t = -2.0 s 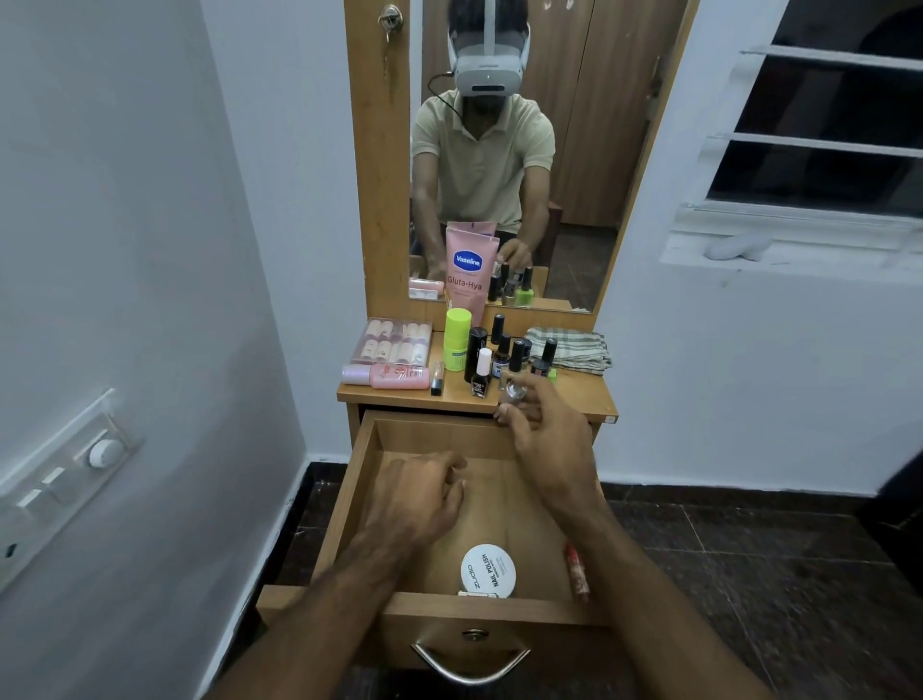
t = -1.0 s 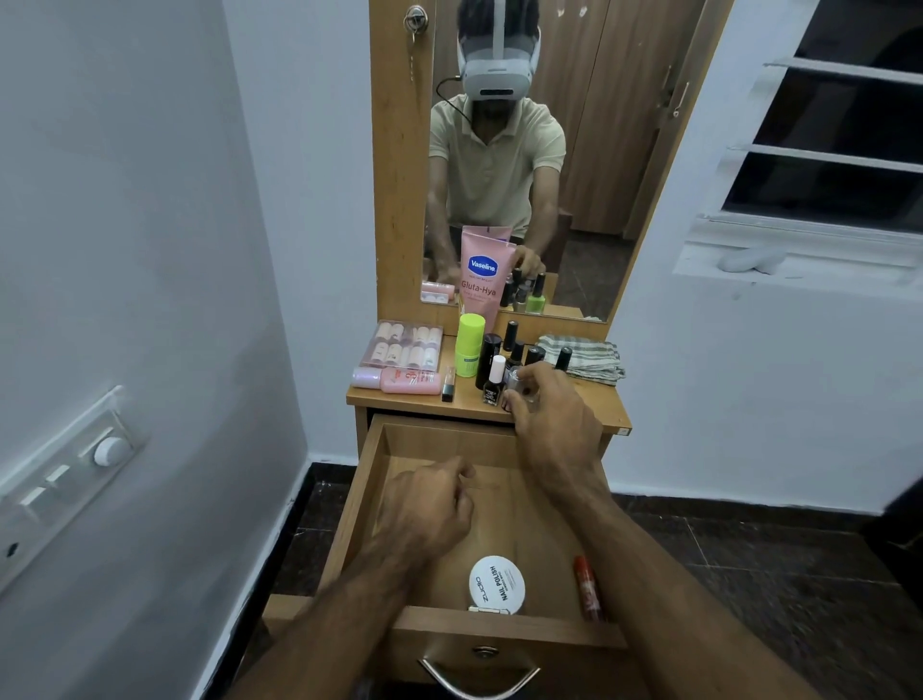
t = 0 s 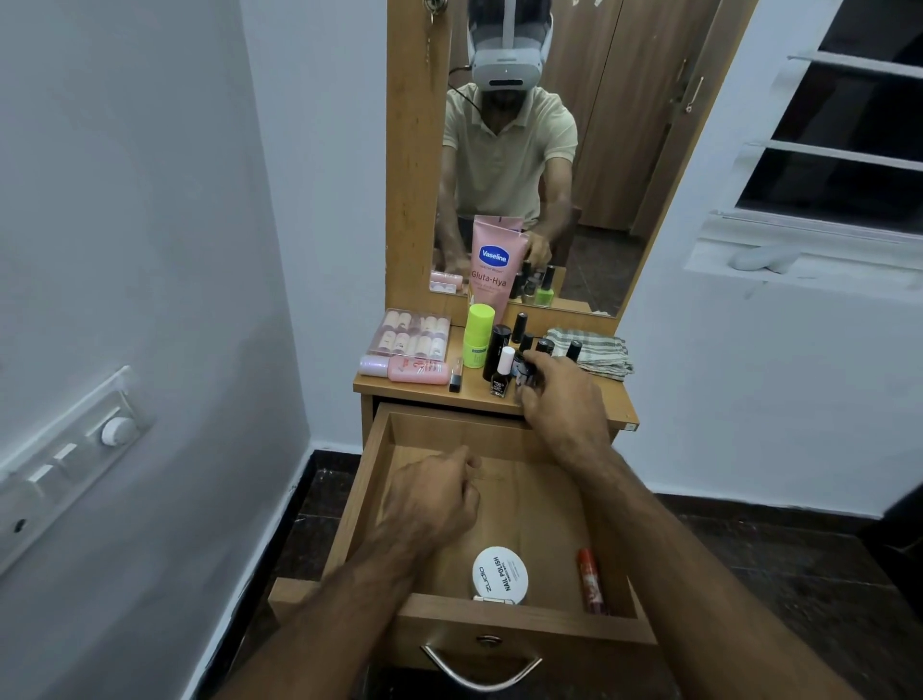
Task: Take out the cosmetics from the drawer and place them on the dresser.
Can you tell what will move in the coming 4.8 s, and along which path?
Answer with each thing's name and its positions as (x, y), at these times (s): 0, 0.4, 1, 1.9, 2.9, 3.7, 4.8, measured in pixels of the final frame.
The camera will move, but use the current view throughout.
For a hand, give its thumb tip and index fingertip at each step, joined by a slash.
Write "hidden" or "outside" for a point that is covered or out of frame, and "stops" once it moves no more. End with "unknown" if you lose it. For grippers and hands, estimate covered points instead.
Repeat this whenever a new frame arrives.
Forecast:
red-capped lip balm tube: (590, 579) (590, 579) (590, 579) (522, 493) (506, 480) (517, 465) (621, 384)
left hand: (476, 476)/(481, 453) (476, 478)/(480, 454) (477, 480)/(481, 457) (494, 495)/(503, 464) (491, 482)/(499, 453) (502, 486)/(501, 461) (487, 465)/(486, 439)
right hand: (523, 383)/(530, 344) (516, 380)/(528, 356) (524, 384)/(535, 363) (519, 490)/(512, 476) (524, 485)/(505, 473) (538, 457)/(534, 445) (631, 403)/(638, 401)

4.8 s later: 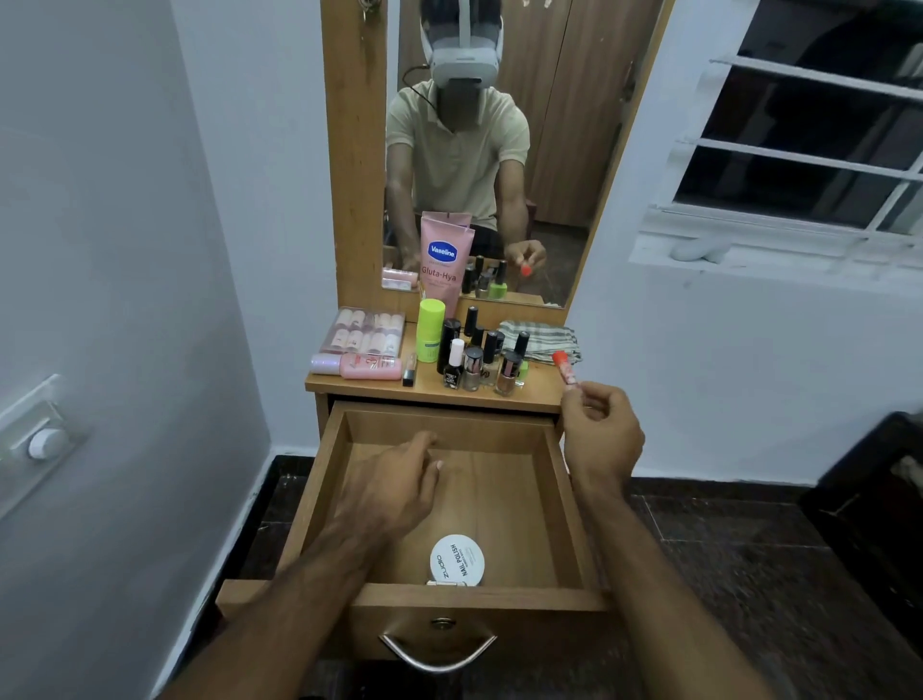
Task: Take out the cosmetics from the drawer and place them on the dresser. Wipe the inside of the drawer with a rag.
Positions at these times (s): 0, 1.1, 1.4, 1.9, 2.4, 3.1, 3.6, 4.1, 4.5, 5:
red-capped lip balm tube: (565, 369) (532, 371) stops
round white nail polish remover tub: (457, 560) (451, 559) (454, 539) (559, 391) stops
green and white checked rag: (539, 341) (539, 341) (539, 341) (539, 341) (537, 340) (603, 268) (453, 467) (454, 487) (459, 487) (486, 458)
left hand: (441, 455)/(440, 430) (432, 487)/(442, 473) (435, 483)/(441, 472) (435, 480)/(440, 466) (440, 476)/(446, 458) (445, 467)/(448, 454) (437, 464)/(446, 463) (410, 468)/(397, 446) (384, 463)/(362, 427) (382, 477)/(376, 462)
right hand: (576, 388)/(582, 385) (437, 583)/(461, 544) (450, 528)/(463, 512) (572, 374)/(584, 382) (560, 336)/(583, 342) (615, 278)/(634, 272) (482, 464)/(486, 454) (482, 481)/(490, 470) (448, 521)/(428, 477) (486, 470)/(497, 469)

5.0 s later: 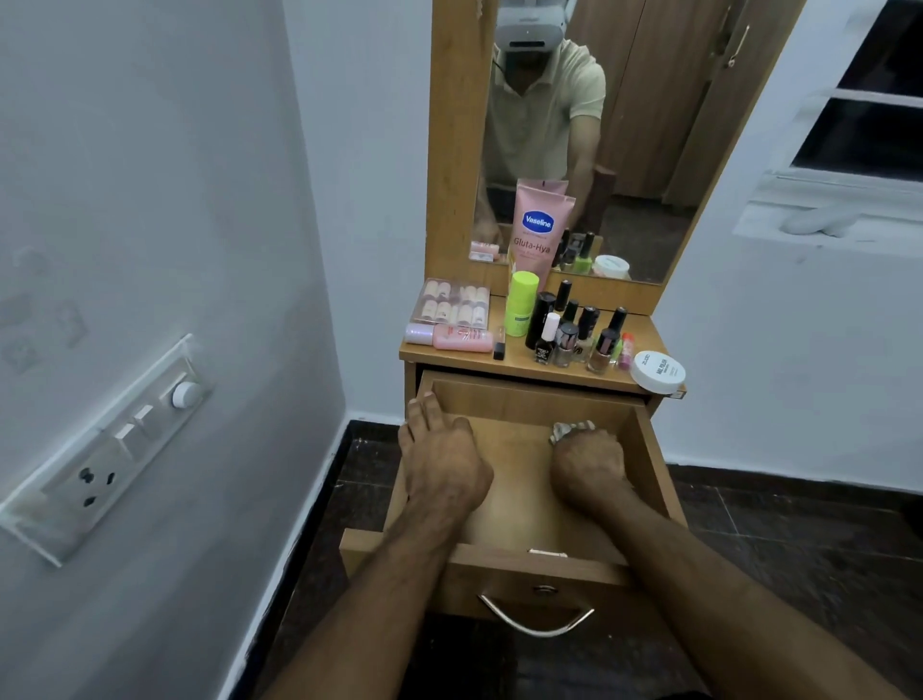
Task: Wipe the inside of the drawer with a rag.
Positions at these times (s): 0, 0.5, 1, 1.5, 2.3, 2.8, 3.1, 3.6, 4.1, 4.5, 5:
green and white checked rag: (574, 436) (478, 429) (446, 387) (561, 400) (606, 404) (652, 482) (590, 439) (539, 458) (446, 462) (469, 490) (466, 526)
left hand: (473, 447)/(465, 432) (471, 440)/(459, 416) (457, 435)/(429, 388) (448, 442)/(425, 379) (453, 446)/(426, 384) (464, 447)/(437, 387) (437, 446)/(415, 392) (411, 440)/(412, 415) stops
right hand: (572, 448)/(582, 448) (476, 460)/(476, 429) (449, 416)/(439, 374) (545, 423)/(546, 381) (611, 430)/(614, 398) (670, 497)/(666, 493) (607, 456)/(608, 459) (545, 444)/(548, 449) (446, 417)/(445, 429) (443, 458)/(421, 454) (421, 492)/(429, 488)

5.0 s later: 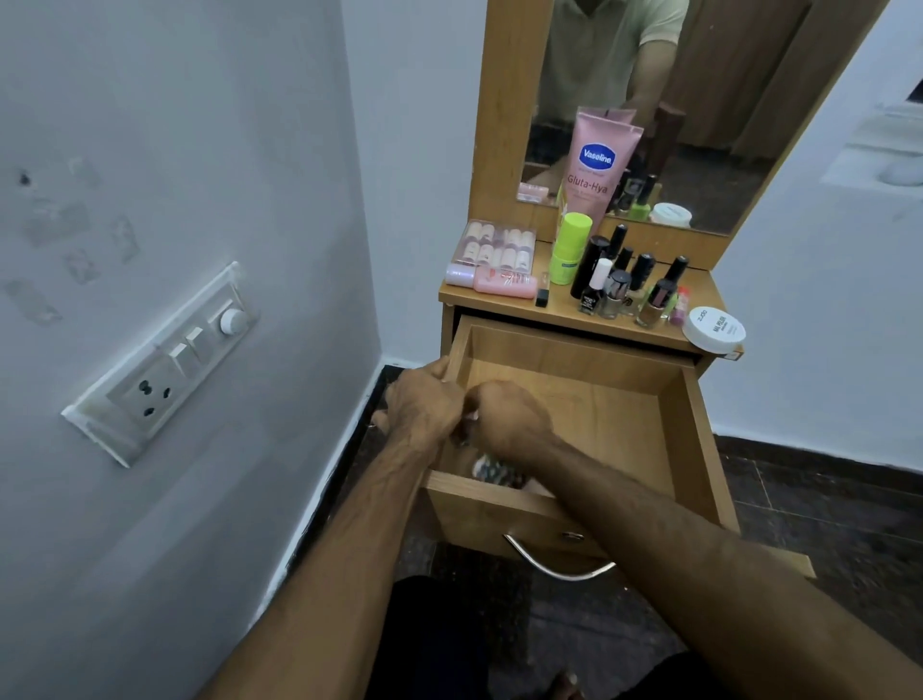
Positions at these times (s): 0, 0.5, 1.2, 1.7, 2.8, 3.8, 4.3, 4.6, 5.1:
green and white checked rag: (496, 468) (494, 468) (506, 470) hidden (681, 510) (504, 476) (500, 477) (566, 493) (580, 455)
left hand: (449, 376)/(451, 353) (445, 378)/(447, 348) (461, 390)/(445, 347) (471, 394)/(448, 343) (462, 392)/(448, 346) (452, 388)/(447, 344) (453, 384)/(448, 348) (454, 378)/(444, 339) (451, 373)/(442, 336)
right hand: (453, 432)/(461, 429) (451, 456)/(449, 456) (481, 423)/(476, 421) (471, 385)/(474, 363) (641, 497)/(655, 493) (485, 469)/(472, 484) (468, 469)/(471, 468) (541, 475)/(515, 481) (551, 426)/(531, 428)

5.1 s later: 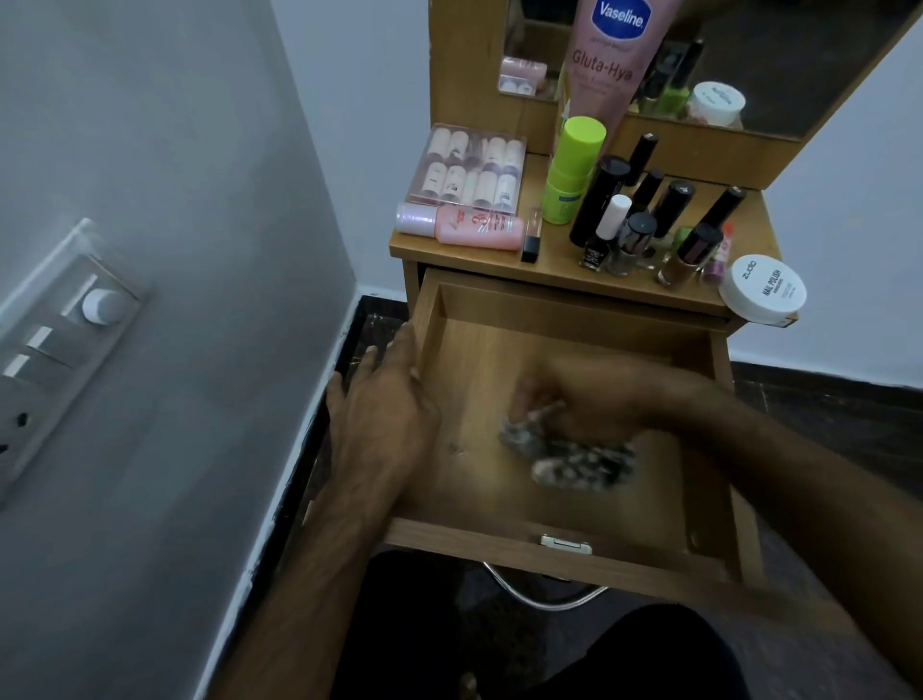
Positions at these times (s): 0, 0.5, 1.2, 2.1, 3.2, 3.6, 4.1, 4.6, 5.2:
green and white checked rag: (570, 458) (518, 499) (471, 481) (543, 363) (456, 490) (449, 493) (569, 520) (621, 525) (681, 541)
right hand: (535, 422)/(512, 421) (524, 475)/(459, 491) (495, 497)/(458, 494) (532, 395)/(536, 341) (490, 487)/(412, 510) (476, 497)/(410, 521) (595, 513)/(518, 531) (685, 542)/(606, 561) (725, 547)/(666, 562)

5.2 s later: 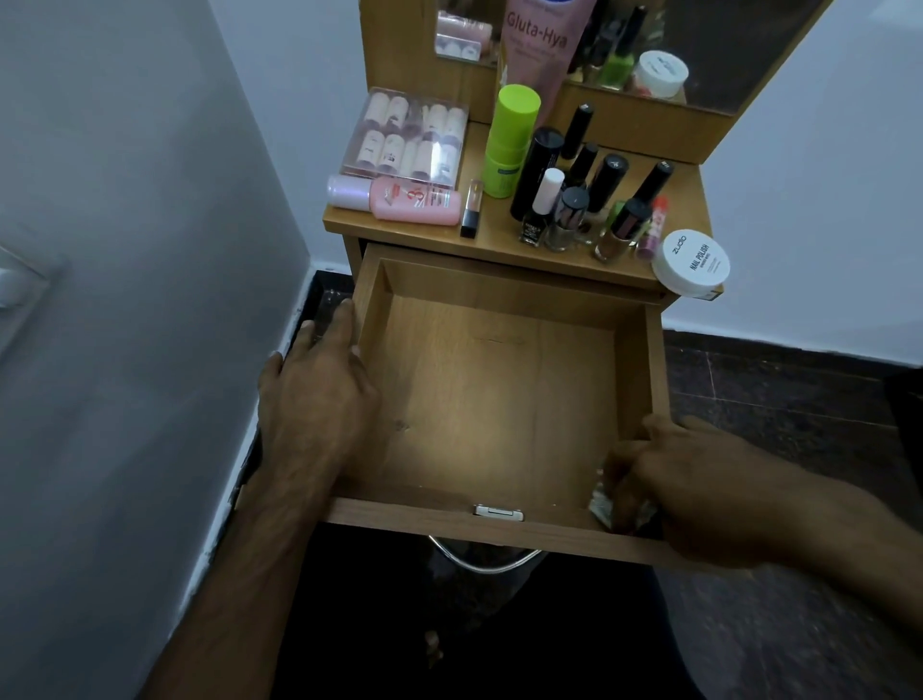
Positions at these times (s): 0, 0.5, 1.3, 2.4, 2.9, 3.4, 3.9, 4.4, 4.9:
green and white checked rag: (609, 504) (591, 489) (508, 375) (396, 468) (623, 492) (638, 487) (758, 508) (640, 410) (475, 332)
left hand: (350, 346)/(336, 296) (350, 344)/(337, 297) (350, 350)/(341, 294) (351, 344)/(339, 287) (349, 346)/(339, 293) (348, 343)/(341, 296) (353, 352)/(348, 316) (363, 357)/(350, 311) (354, 349)/(345, 298)
right hand: (646, 507)/(595, 523) (597, 494)/(580, 490) (511, 376)/(493, 336) (425, 476)/(387, 493) (606, 479)/(572, 508) (581, 475)/(593, 458) (694, 476)/(719, 470) (654, 429)/(617, 387) (483, 361)/(437, 325)

